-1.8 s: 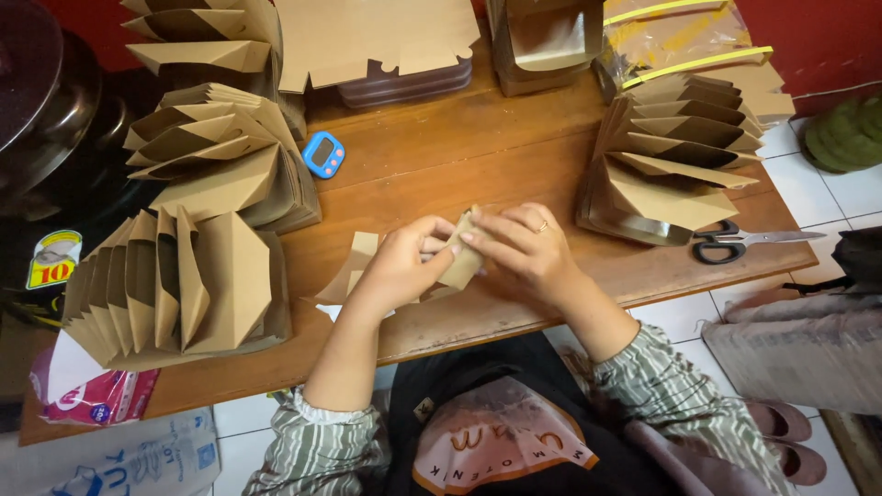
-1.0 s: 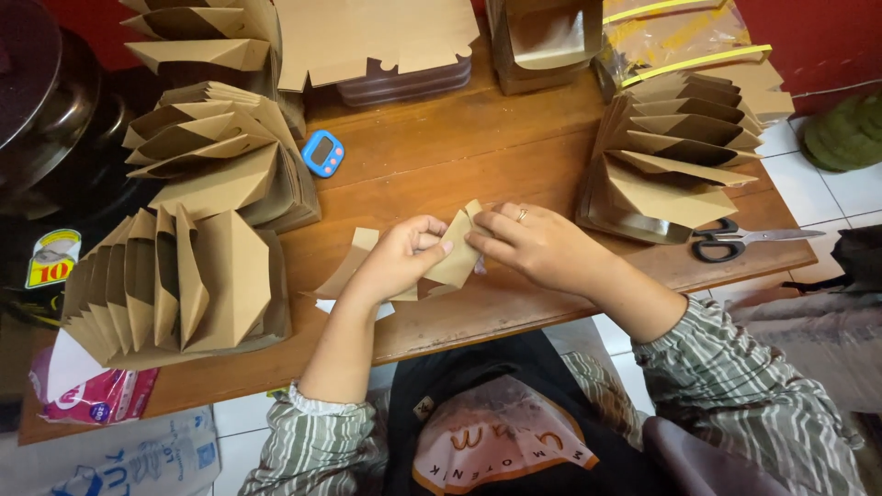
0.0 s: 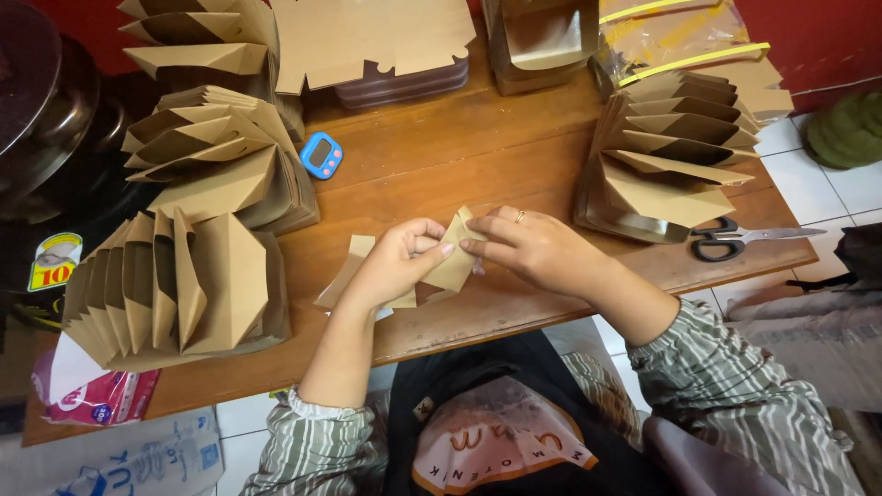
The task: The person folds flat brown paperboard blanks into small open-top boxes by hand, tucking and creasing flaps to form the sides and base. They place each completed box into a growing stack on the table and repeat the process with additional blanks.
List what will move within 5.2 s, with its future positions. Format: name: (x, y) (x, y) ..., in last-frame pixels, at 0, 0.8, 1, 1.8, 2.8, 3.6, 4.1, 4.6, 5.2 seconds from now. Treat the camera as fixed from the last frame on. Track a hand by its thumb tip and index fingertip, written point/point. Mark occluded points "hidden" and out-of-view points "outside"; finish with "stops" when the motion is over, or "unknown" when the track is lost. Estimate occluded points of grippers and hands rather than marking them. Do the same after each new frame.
brown paperboard box: (446, 265) (451, 252) (453, 253) (447, 253) (452, 194) (450, 183) (451, 189) (450, 197) (465, 196)
left hand: (451, 252)/(454, 239) (454, 245)/(448, 232) (454, 246)/(448, 234) (465, 258)/(441, 232) (474, 247)/(451, 221) (465, 249)/(443, 224) (475, 247)/(446, 217) (484, 256)/(467, 235) (495, 261)/(472, 219)
right hand: (487, 251)/(470, 245) (471, 226)/(456, 199) (468, 227)/(445, 205) (450, 234)/(440, 215) (480, 245)/(502, 246) (477, 247)/(501, 240) (485, 237)/(503, 236) (488, 238)/(497, 235) (493, 245)/(503, 242)

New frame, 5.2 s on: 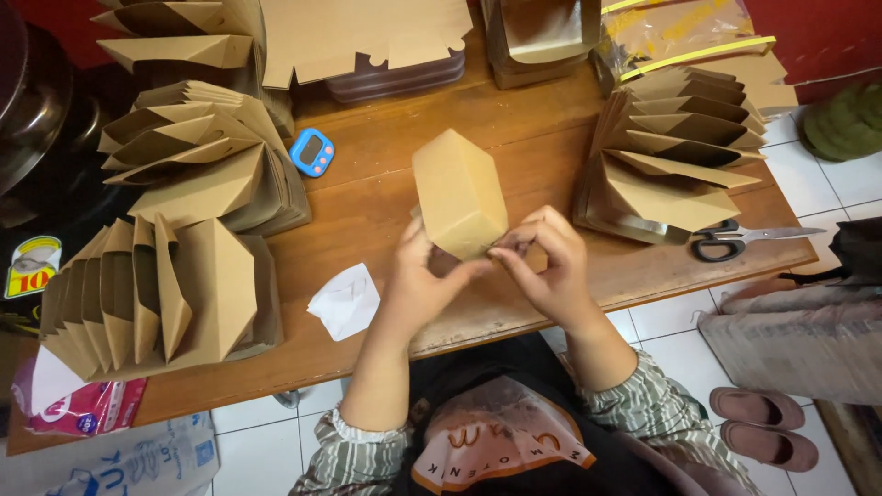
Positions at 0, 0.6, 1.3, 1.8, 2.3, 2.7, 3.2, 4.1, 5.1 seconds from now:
brown paperboard box: (459, 196) (452, 246) (444, 229) (457, 243) (438, 248) (433, 250) (403, 224) (428, 221) (436, 208)
left hand: (490, 264)/(466, 220) (449, 330)/(440, 334) (458, 248)/(452, 238) (453, 241)/(454, 243) (486, 264)/(492, 256) (486, 266)/(490, 261) (461, 267)/(465, 267) (470, 263)/(469, 243) (450, 252)/(447, 244)
right hand: (488, 248)/(498, 245) (523, 194)/(506, 174) (471, 232)/(472, 233) (500, 247)/(510, 250) (497, 250)/(508, 257) (486, 256)/(500, 259) (475, 271)/(478, 265) (480, 259)/(486, 261) (460, 280)/(463, 275)

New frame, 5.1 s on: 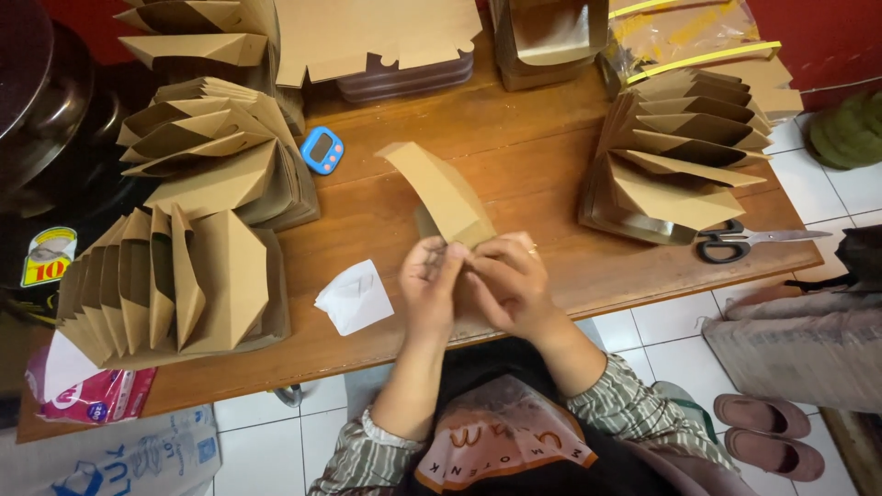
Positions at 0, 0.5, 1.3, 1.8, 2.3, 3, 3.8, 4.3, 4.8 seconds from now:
brown paperboard box: (444, 204) (468, 274) (454, 192) (410, 220) (411, 233) (410, 219) (407, 212) (408, 221) (409, 209)
left hand: (457, 248)/(453, 240) (409, 278)/(406, 279) (450, 254)/(441, 252) (474, 244)/(473, 237) (475, 244)/(476, 237) (471, 244)/(475, 238) (470, 244)/(471, 236) (471, 249)/(466, 240) (473, 251)/(469, 239)
right hand: (467, 274)/(470, 270) (536, 213)/(504, 201) (486, 230)/(471, 236) (487, 233)/(488, 222) (482, 237)/(491, 243) (472, 238)/(482, 242) stops

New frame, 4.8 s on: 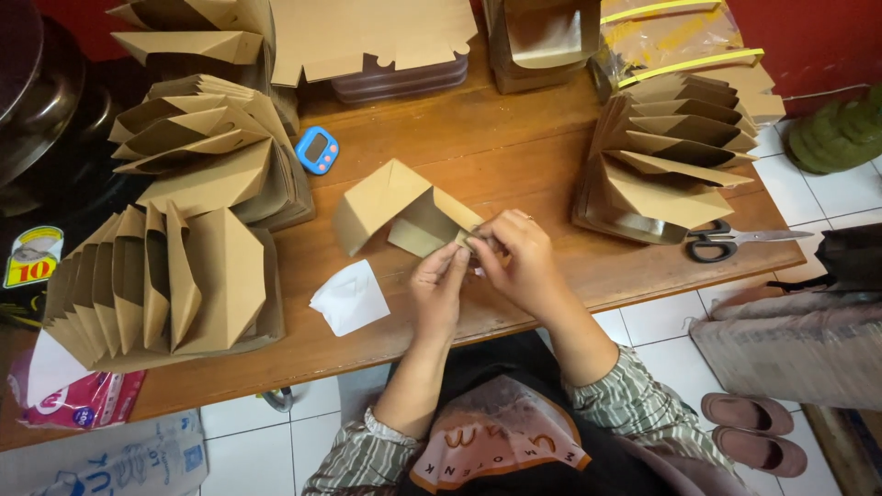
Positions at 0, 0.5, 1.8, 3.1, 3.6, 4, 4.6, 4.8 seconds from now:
brown paperboard box: (405, 211) (407, 210) (410, 210) (475, 252) (480, 300) (471, 310) (479, 338) (480, 339)
left hand: (468, 253)/(464, 241) (461, 251)/(454, 242) (455, 253)/(450, 234) (427, 293)/(450, 281) (395, 280)/(426, 218) (395, 271)/(427, 241) (422, 266)/(421, 301) (425, 265)/(422, 299)
right hand: (468, 238)/(478, 242) (469, 241)/(475, 249) (464, 243)/(472, 250) (529, 251)/(544, 202) (577, 234)/(516, 201) (522, 244)/(506, 228) (512, 252)/(510, 276) (508, 254)/(510, 279)

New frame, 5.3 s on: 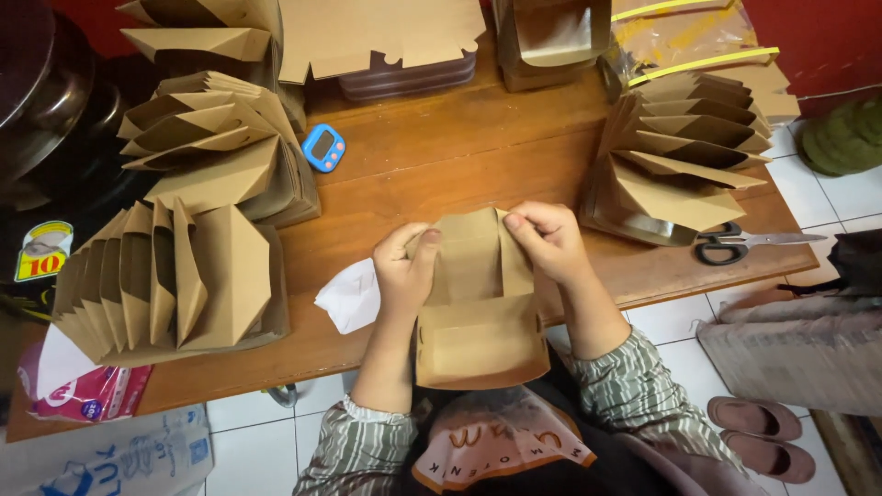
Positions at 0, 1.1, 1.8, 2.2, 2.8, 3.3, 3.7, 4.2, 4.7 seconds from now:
brown paperboard box: (475, 300) (476, 285) (470, 264) (464, 244) (485, 218) (520, 186) hidden hidden hidden
stack of nested brown paperboard boxes: (670, 161) (670, 161) (670, 161) (670, 161) (670, 161) (691, 158) (590, 159) (572, 157) (579, 164)
left hand: (436, 227)/(439, 233) (427, 218)/(428, 214) (410, 238)/(426, 240) (416, 240)/(428, 248) (436, 225)/(449, 222) (487, 194)/(489, 181) (512, 184)/(521, 174) (505, 191)/(512, 178) (496, 185)/(509, 179)
right hand: (508, 214)/(506, 235) (494, 221)/(489, 235) (526, 208)/(510, 227) (507, 215)/(493, 229) (592, 247)/(592, 247) (658, 240)/(651, 241) (604, 252)/(592, 253) (584, 240)/(568, 238) (582, 250)/(580, 256)

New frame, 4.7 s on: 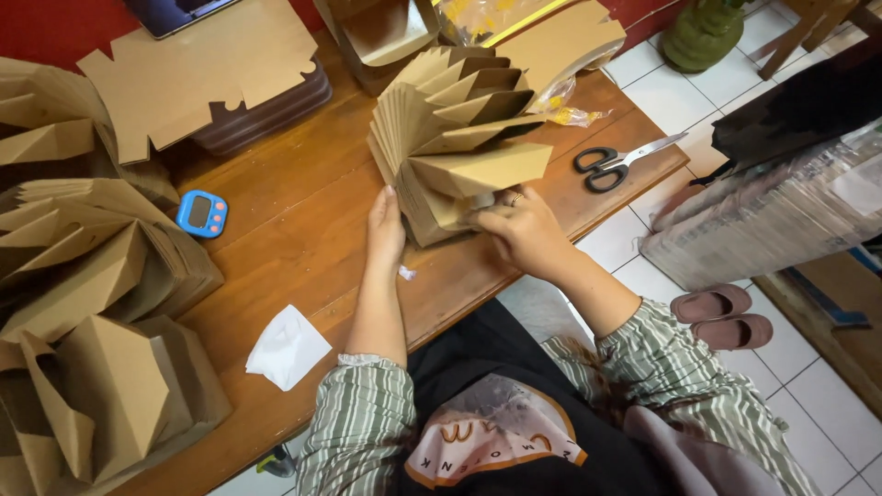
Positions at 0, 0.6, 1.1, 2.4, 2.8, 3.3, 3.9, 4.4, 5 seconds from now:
stack of nested brown paperboard boxes: (452, 145) (440, 147) (447, 144) (444, 150) (449, 146) (450, 144) (454, 139) (438, 136) (393, 196)
left hand: (388, 190)/(400, 180) (387, 197)/(396, 180) (400, 199)/(403, 183) (415, 219)/(388, 180) (401, 182)/(395, 156) (493, 220)/(482, 207) (499, 203)/(479, 208) (486, 209)/(468, 212) (434, 220)/(418, 212)
right hand: (479, 224)/(479, 231) (447, 229)/(441, 218) (470, 221)/(454, 221) (494, 200)/(498, 175) (515, 205)/(521, 175) (496, 203)/(506, 166) (500, 203)/(498, 175) (502, 207)/(502, 181) (459, 222)/(461, 222)

